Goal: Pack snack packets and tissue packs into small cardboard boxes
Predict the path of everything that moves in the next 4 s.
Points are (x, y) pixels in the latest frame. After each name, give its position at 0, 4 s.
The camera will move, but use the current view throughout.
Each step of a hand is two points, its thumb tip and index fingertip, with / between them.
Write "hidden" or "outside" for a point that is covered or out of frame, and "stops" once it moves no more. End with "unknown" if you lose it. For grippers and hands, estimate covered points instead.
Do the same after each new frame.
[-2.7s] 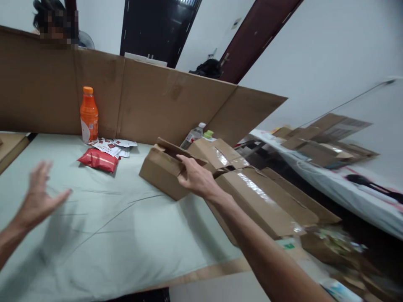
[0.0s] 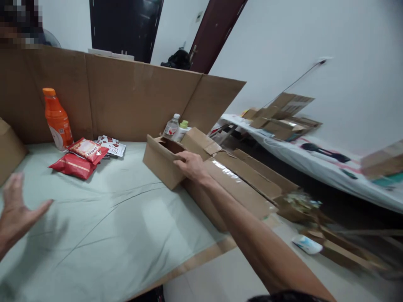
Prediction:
small open cardboard box: (165, 162) outside
long taped cardboard box: (230, 191) (207, 198)
left hand: (59, 199)/(33, 172) (66, 232)/(50, 199)
right hand: (173, 161)/(170, 162) (209, 194)/(210, 198)

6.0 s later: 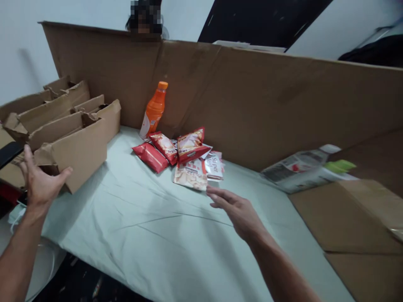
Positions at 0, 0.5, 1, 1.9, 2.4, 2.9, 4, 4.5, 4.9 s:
long taped cardboard box: (72, 151) (77, 144) (82, 136) stops
open-top cardboard box with torn edges: (368, 277) (368, 277) (320, 279) (234, 282) (214, 264) (110, 142) (124, 119) stops
taped cardboard box with flaps: (353, 216) (353, 216) (353, 216) (353, 216) (353, 216) (353, 216) (336, 251) outside outside
purple tissue pack with round logo: hidden hidden hidden (208, 261) (270, 164) (192, 186) stops
purple tissue pack with barcode: hidden hidden hidden hidden outside (196, 163) stops
right hand: (209, 194)/(206, 192) (380, 250)/(392, 240) unknown

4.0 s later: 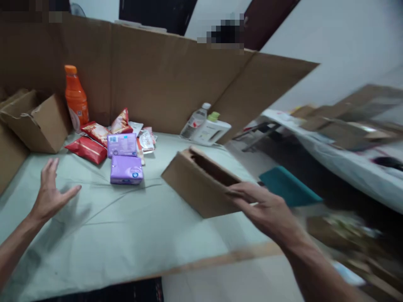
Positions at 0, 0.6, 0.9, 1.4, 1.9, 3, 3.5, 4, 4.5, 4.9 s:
taped cardboard box with flaps: (205, 182) (174, 254) (171, 252) (168, 256) (142, 261) (128, 237) (99, 205) (124, 209) (113, 224) (120, 209)
purple tissue pack with round logo: (127, 169) (127, 169) (127, 169) (127, 169) (127, 169) (121, 182) (122, 171) stops
large clear snack bag with red trim: hidden (168, 240) (169, 243) (161, 238) (183, 143) (173, 171) stops
left hand: (80, 183)/(59, 159) (134, 260)/(124, 189) (131, 266)/(125, 196) (130, 273)/(126, 200) (89, 283)/(86, 214) (83, 270)/(74, 204) (66, 236)/(59, 193) unknown
right hand: (230, 193)/(226, 194) (204, 270)/(178, 238) (188, 256)/(163, 227) (183, 250)/(178, 268) (199, 156)/(191, 155) (129, 191)/(127, 170) (140, 196)/(139, 177) (146, 235)/(147, 227) (144, 202)/(135, 188) (141, 177)/(147, 180)

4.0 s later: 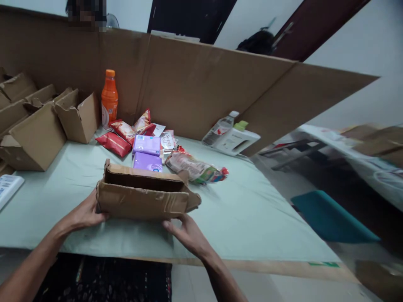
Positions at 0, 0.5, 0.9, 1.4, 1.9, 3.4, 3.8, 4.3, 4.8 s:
taped cardboard box with flaps: (146, 193) (143, 195) (144, 191) (137, 199) (141, 202) (141, 205) (143, 213) (146, 200) (144, 194)
large clear snack bag with red trim: (195, 169) (195, 169) (195, 169) (195, 169) (195, 169) (213, 118) (138, 175) (127, 190) (144, 192)
right hand: (165, 217)/(165, 213) (169, 185)/(161, 173) (166, 166)/(171, 170) (160, 177)/(159, 177) (159, 167)/(157, 166) (201, 155)/(202, 160) (164, 178)/(167, 189) (150, 194)/(145, 196) (208, 205)/(197, 189)

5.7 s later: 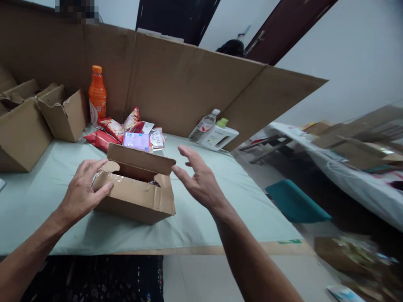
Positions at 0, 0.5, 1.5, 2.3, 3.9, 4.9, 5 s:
open-top cardboard box with torn edges: (64, 112) (64, 112) (64, 112) (64, 112) (100, 193) (126, 195) (125, 194)
taped cardboard box with flaps: (135, 186) (132, 186) (230, 151) (234, 154) stops
purple tissue pack with round logo: (142, 157) (142, 157) (142, 157) (129, 176) (152, 177) (170, 177) (167, 173)
left hand: (108, 181)/(107, 160) (108, 180)/(116, 174) (124, 205)/(128, 190) (66, 157)/(54, 137) (57, 208)/(70, 215) (77, 205)/(92, 206) (77, 206)/(91, 207)
right hand: (171, 172)/(168, 155) (149, 217)/(138, 183) (234, 151)/(247, 146) (139, 187)/(141, 171) (152, 187)/(158, 166) (176, 193)/(163, 172) (171, 187)/(157, 167)

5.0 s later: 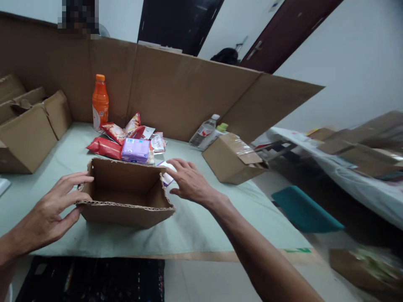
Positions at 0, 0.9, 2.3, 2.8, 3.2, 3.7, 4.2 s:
open-top cardboard box with torn edges: (125, 195) (130, 206) hidden (121, 185) (125, 191) (131, 198) (130, 195)
purple tissue pack with round logo: (167, 175) hidden (113, 189) stops
purple tissue pack with barcode: (135, 150) (135, 150) (171, 176) (173, 188) (176, 198) (151, 175) (138, 191)

